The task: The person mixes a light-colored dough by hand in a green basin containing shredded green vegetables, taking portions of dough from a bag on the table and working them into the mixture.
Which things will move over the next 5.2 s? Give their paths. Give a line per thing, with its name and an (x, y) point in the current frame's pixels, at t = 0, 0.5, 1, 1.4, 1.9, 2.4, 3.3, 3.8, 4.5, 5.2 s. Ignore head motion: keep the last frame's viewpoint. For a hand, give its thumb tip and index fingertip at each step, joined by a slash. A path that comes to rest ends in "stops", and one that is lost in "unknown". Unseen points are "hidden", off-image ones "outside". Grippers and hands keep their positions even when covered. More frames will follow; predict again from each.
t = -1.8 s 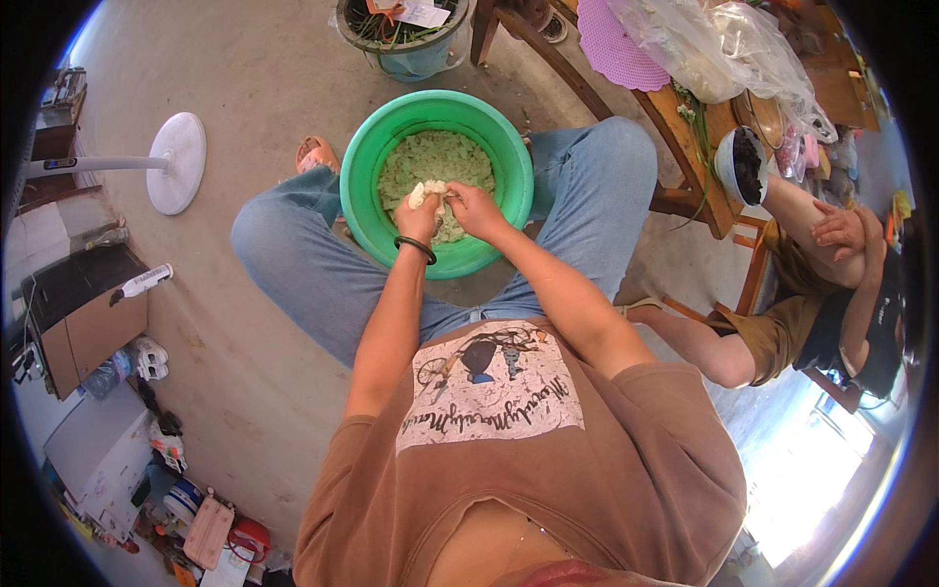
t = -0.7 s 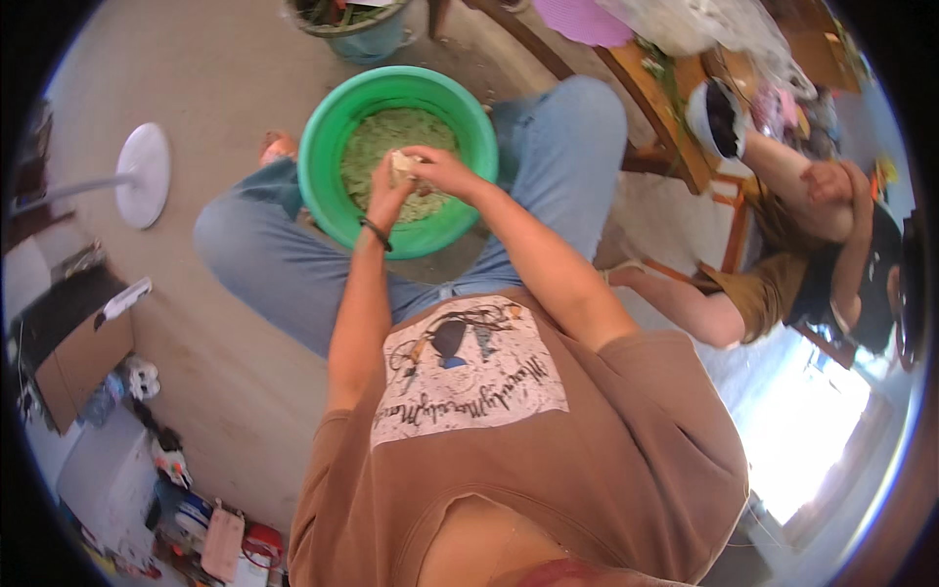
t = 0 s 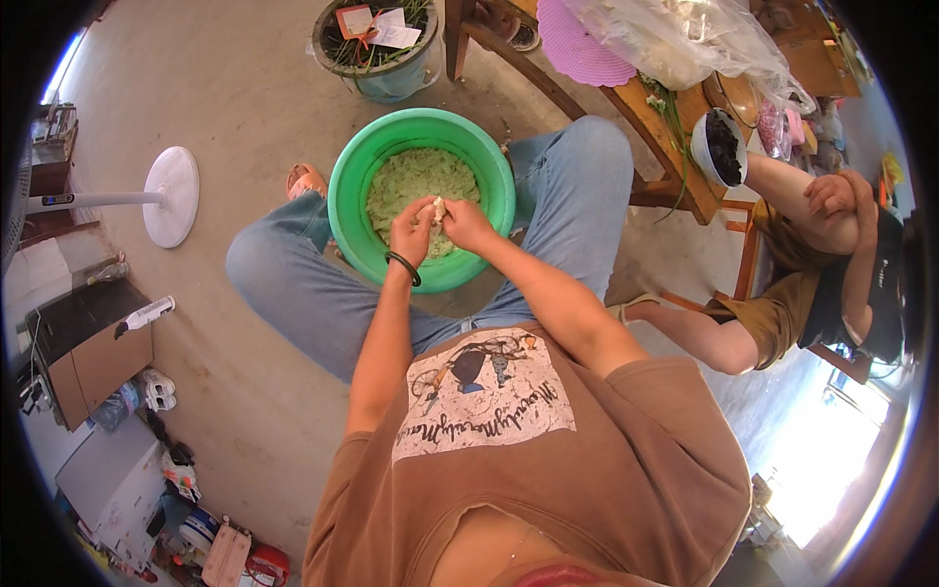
small piece of pale dough: (437, 211) (425, 214) (420, 217) (429, 211) (429, 215) (425, 230) hidden hidden hidden hidden
large translucent white plastic bag: (648, 35) (648, 35) (648, 35) (648, 35) (648, 35) (648, 35) (648, 35) outside outside outside
left hand: (433, 212)/(433, 200) (415, 215)/(417, 210) (401, 203)/(412, 197) (425, 213)/(426, 192) (427, 219)/(428, 204) (416, 217)/(420, 217) (395, 193)/(417, 182) (409, 209)/(415, 212) (410, 209)/(417, 212) (411, 198)/(423, 200)
right hand: (440, 216)/(437, 213) (429, 213)/(426, 203) (427, 225)/(429, 210) (432, 221)/(430, 204) (437, 224)/(421, 209) (433, 232)/(420, 222) (409, 204)/(403, 192) outside (657, 40)/(671, 36) outside

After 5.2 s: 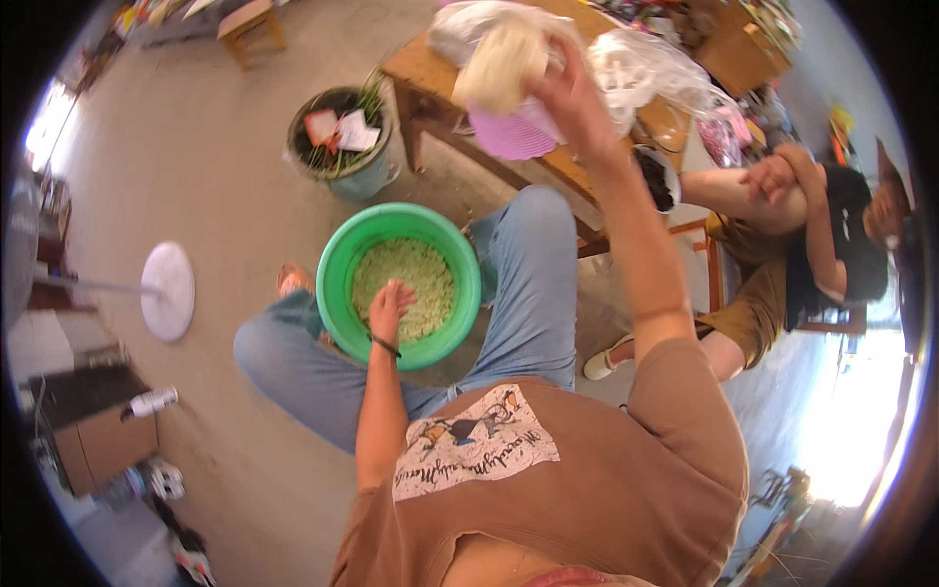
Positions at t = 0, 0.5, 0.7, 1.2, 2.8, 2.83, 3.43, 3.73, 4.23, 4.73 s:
large round lump of pale dough: (499, 66) (402, 288) (403, 291) (404, 303) (415, 337) (416, 338) (419, 338) (405, 320) (415, 333) (407, 331)
large translucent white plastic bag: (491, 41) (556, 99) stops
left hand: (391, 284)/(403, 284) (377, 281)/(390, 284) (380, 282)/(391, 290) (376, 287)/(390, 291) (400, 306)/(409, 303) (401, 306)/(410, 302) (408, 303)/(411, 299) (394, 294)/(393, 288) (427, 309)/(420, 294) (407, 305)/(398, 298)
right hand: (524, 77)/(535, 41) (397, 304)/(402, 275) (395, 297)/(403, 281) (412, 277)/(409, 281) (404, 302)/(402, 298) (405, 301)/(404, 297) (409, 286)/(410, 293) (410, 297)/(396, 288) (414, 288)/(415, 292) (411, 296)/(398, 296)

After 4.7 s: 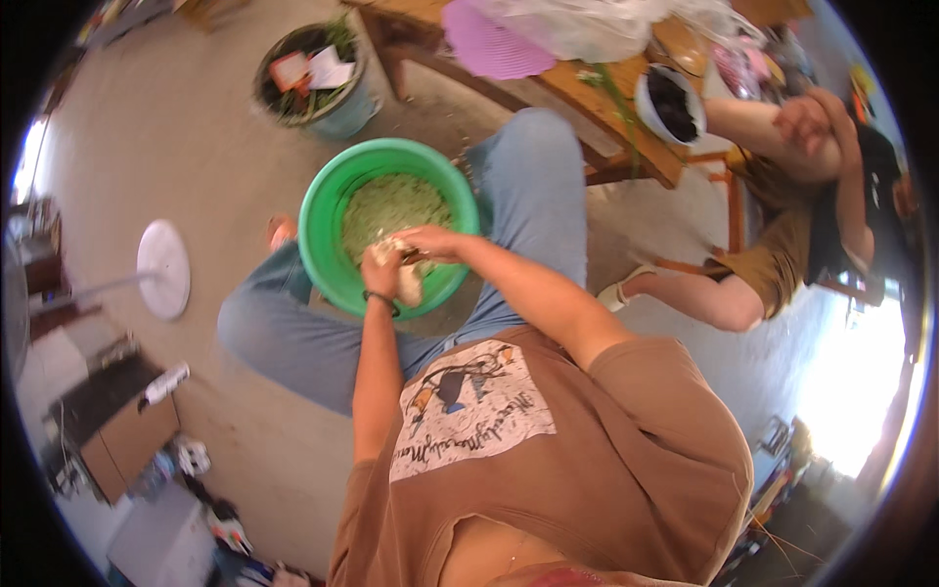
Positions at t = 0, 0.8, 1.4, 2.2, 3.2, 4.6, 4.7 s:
right hand: (405, 238)/(391, 238) (410, 224)/(414, 227) (412, 247)/(398, 231) (414, 236)/(412, 229) (410, 253)/(396, 226) (401, 241)/(402, 241) (404, 241)/(400, 236)

